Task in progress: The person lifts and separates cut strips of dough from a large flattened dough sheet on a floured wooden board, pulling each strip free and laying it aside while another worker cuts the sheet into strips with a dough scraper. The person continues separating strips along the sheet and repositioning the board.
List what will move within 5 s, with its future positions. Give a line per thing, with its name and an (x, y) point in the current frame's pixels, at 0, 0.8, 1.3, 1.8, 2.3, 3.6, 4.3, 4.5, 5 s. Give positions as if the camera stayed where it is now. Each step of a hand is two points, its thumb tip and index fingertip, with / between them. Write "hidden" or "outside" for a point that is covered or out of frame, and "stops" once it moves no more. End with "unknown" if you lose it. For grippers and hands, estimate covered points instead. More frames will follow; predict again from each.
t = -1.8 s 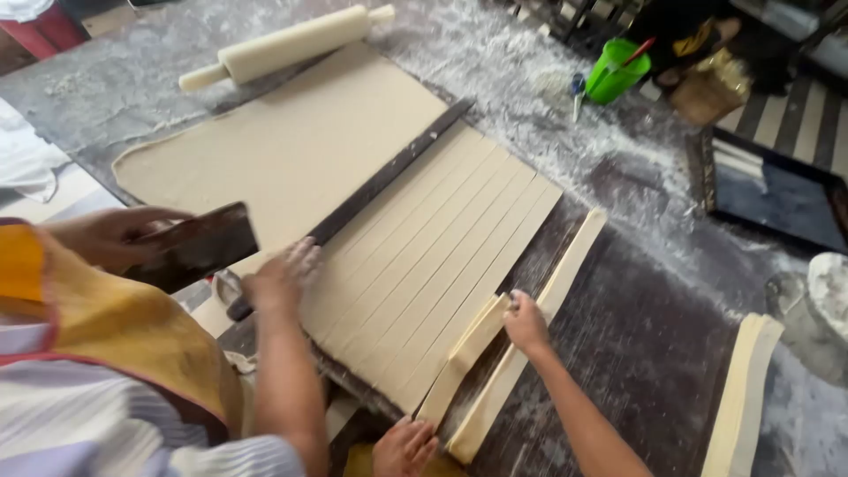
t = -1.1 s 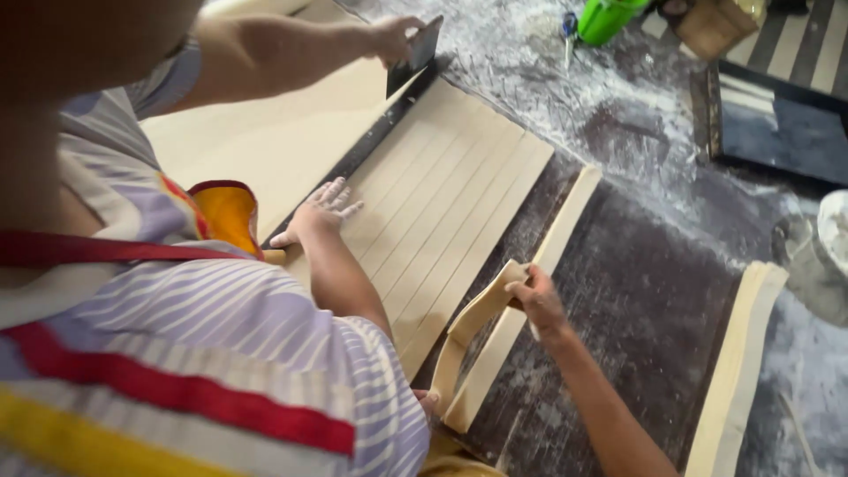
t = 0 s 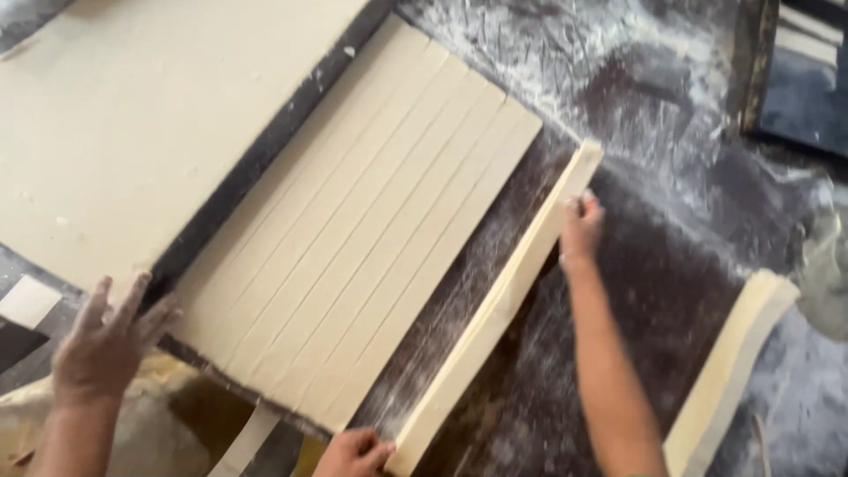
long cut dough strip: (501, 302) (517, 316) (533, 318) (528, 299) (528, 299) hidden hidden hidden hidden
long cut dough strip: (435, 272) (435, 272) (435, 272) (459, 267) (424, 345) (519, 386) (534, 322) (537, 342) (545, 380)
long cut dough strip: (416, 262) (416, 262) (416, 262) (416, 262) (418, 323) (418, 344) stops
left hand: (136, 323)/(173, 296) outside (170, 404)/(199, 363) (316, 287)/(238, 224) (258, 350)/(258, 237) (124, 287)/(172, 261) (105, 328)/(145, 296) (287, 412)/(297, 396) outside
right hand: (572, 202)/(574, 200) outside (555, 321)/(552, 303) (532, 155)/(538, 152) (433, 419)/(433, 403) (555, 336)/(562, 327) (577, 247)/(590, 235) (538, 364)/(555, 345) outside/(512, 471)

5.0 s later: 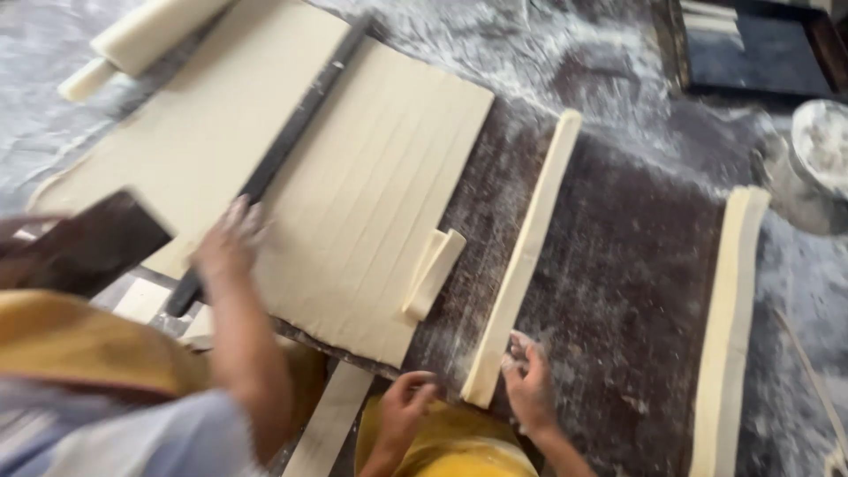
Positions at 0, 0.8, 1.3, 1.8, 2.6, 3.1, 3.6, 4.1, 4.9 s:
long cut dough strip: (432, 278) (423, 294) (507, 296) (516, 223) (527, 242) (526, 222) stops
long cut dough strip: hidden hidden (426, 212) (426, 212) (426, 212) (426, 212) (439, 216) (409, 190) (379, 272)
long cut dough strip: hidden hidden (408, 208) (408, 208) (408, 208) (408, 208) (408, 208) (408, 208) (369, 264)
left hand: (443, 393)/(443, 387) (395, 352)/(401, 361) (476, 370)/(464, 381) (162, 242)/(193, 225) (465, 344)/(465, 330) (387, 359)/(384, 337) (180, 268)/(197, 243) (103, 300)/(111, 272) (350, 346)/(355, 351)
right hand: (507, 355)/(513, 333) (445, 260)/(449, 251) (523, 245)/(524, 241) (558, 138)/(557, 136) (503, 308)/(522, 294) (519, 335)/(528, 317) (478, 109)/(480, 97) (418, 139)/(421, 143) (404, 253)/(407, 243)

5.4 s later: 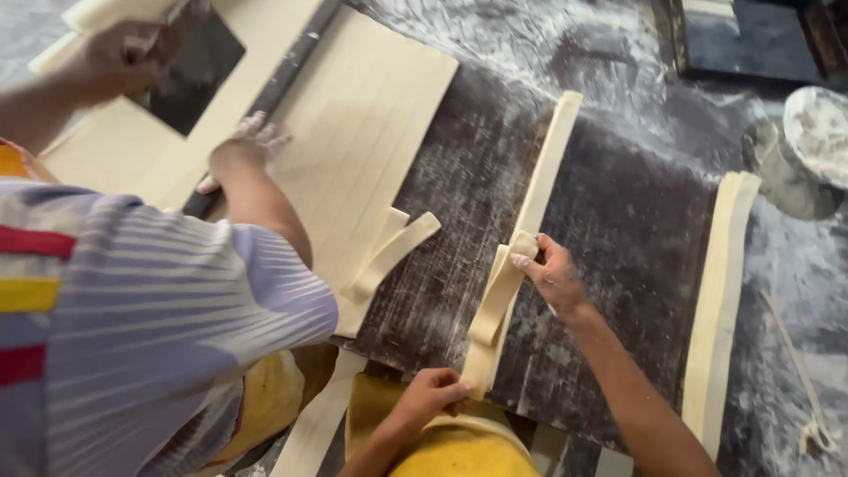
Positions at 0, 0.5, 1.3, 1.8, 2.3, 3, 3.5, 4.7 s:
long cut dough strip: (496, 307) (514, 245) (514, 239) (519, 243) (519, 243) (519, 243) hidden hidden
long cut dough strip: (390, 258) (390, 258) (390, 258) (390, 258) (367, 270) (388, 281) (522, 295) (534, 235)
left hand: (466, 382)/(465, 392) (366, 251)/(357, 243) (455, 339)/(453, 330) (369, 345)/(362, 331) (317, 346)/(323, 341) (373, 345)/(374, 349) (504, 369)/(496, 382) (474, 344)/(467, 349)
right hand: (512, 254)/(511, 245) (553, 152)/(555, 148) (501, 269)/(519, 256) (460, 279)/(463, 260) (393, 221)/(394, 217) (419, 253)/(425, 239) (546, 245)/(543, 240) (531, 257)/(545, 244)

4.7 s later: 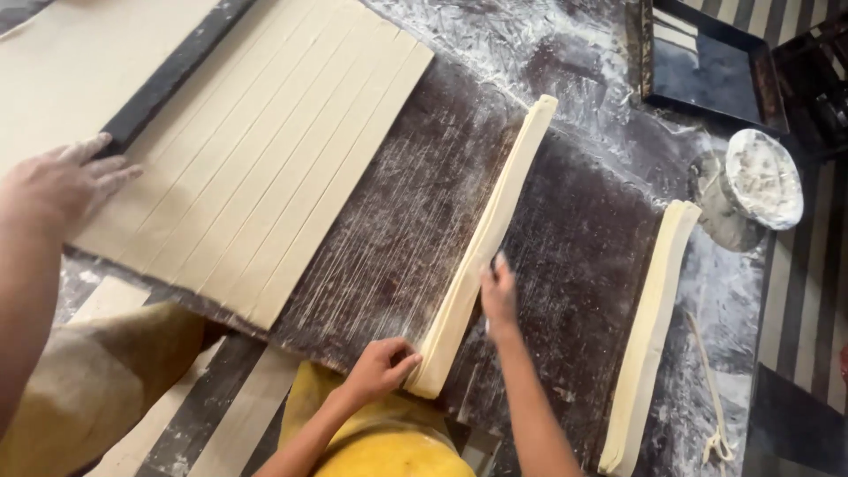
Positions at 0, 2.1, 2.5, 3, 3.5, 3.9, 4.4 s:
long cut dough strip: (485, 245) (479, 217) stops
long cut dough strip: (342, 188) (342, 188) (342, 188) (342, 188) (349, 169) (291, 208) (301, 230)
left hand: (417, 356)/(410, 360) (515, 127)/(508, 110) (460, 272)/(461, 242) (217, 262)/(208, 221) (47, 136)/(87, 116) (37, 239)/(50, 212) (258, 304)/(267, 311)
right hand: (480, 266)/(494, 253) (492, 333)/(501, 327) (525, 301)/(523, 300) (481, 233)/(482, 222) (388, 52)/(393, 35) (297, 172)/(294, 168) (339, 197)/(341, 186)

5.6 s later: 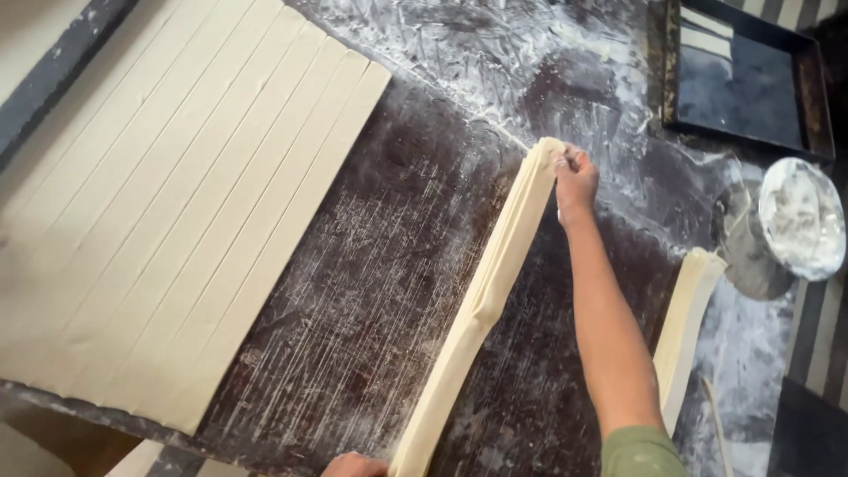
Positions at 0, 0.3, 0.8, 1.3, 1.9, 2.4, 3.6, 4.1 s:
long cut dough strip: (480, 305) (480, 306) (485, 293) (491, 286) (516, 281) stops
long cut dough strip: (285, 245) (285, 245) (285, 245) (285, 245) (285, 245) (254, 241) (284, 206) (284, 206)
long cut dough strip: (262, 235) (262, 235) (262, 235) (262, 235) (262, 235) (262, 235) (198, 317) (211, 284)
left hand: (384, 476)/(386, 473) outside outside/(402, 446) outside (172, 466)/(182, 438) outside outside outside
right hand: (558, 158)/(560, 151) (533, 216)/(532, 203) outside/(440, 446) outside outside (343, 114)/(339, 99) (204, 268)/(215, 251) (218, 202)/(228, 196)

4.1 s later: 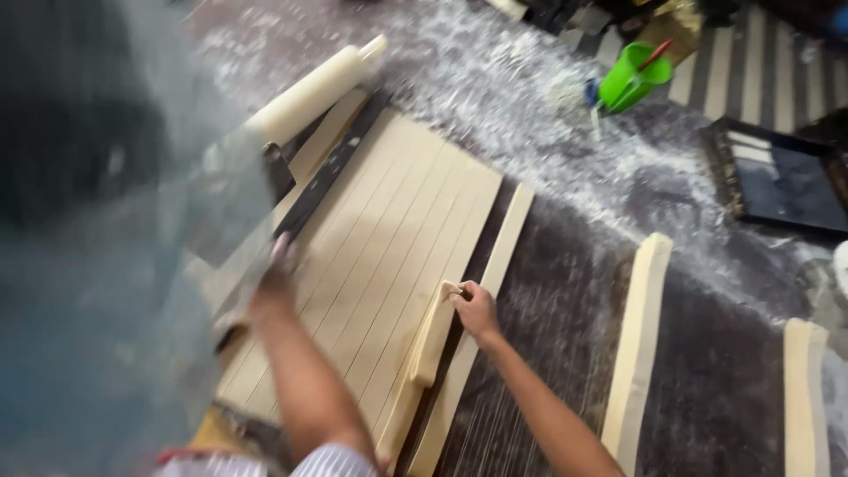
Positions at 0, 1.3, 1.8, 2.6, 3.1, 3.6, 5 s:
long cut dough strip: (488, 289) (488, 289) (488, 289) (488, 289) (488, 289) (477, 290) (449, 353)
long cut dough strip: (424, 358) (454, 293) (459, 269) (460, 260) (448, 282) (444, 275) (444, 275)
left hand: (241, 303)/(284, 244) (274, 292)/(308, 273) (227, 314)/(212, 277) (194, 249)/(206, 226) (139, 288)/(156, 274) (158, 309)/(173, 293) (181, 323)/(188, 292)
right hand: (453, 291)/(454, 287) (419, 426)/(432, 393) (431, 407)/(431, 383) (464, 326)/(460, 313) (498, 175)/(500, 167) (522, 196)/(524, 187) (477, 316)/(476, 305)

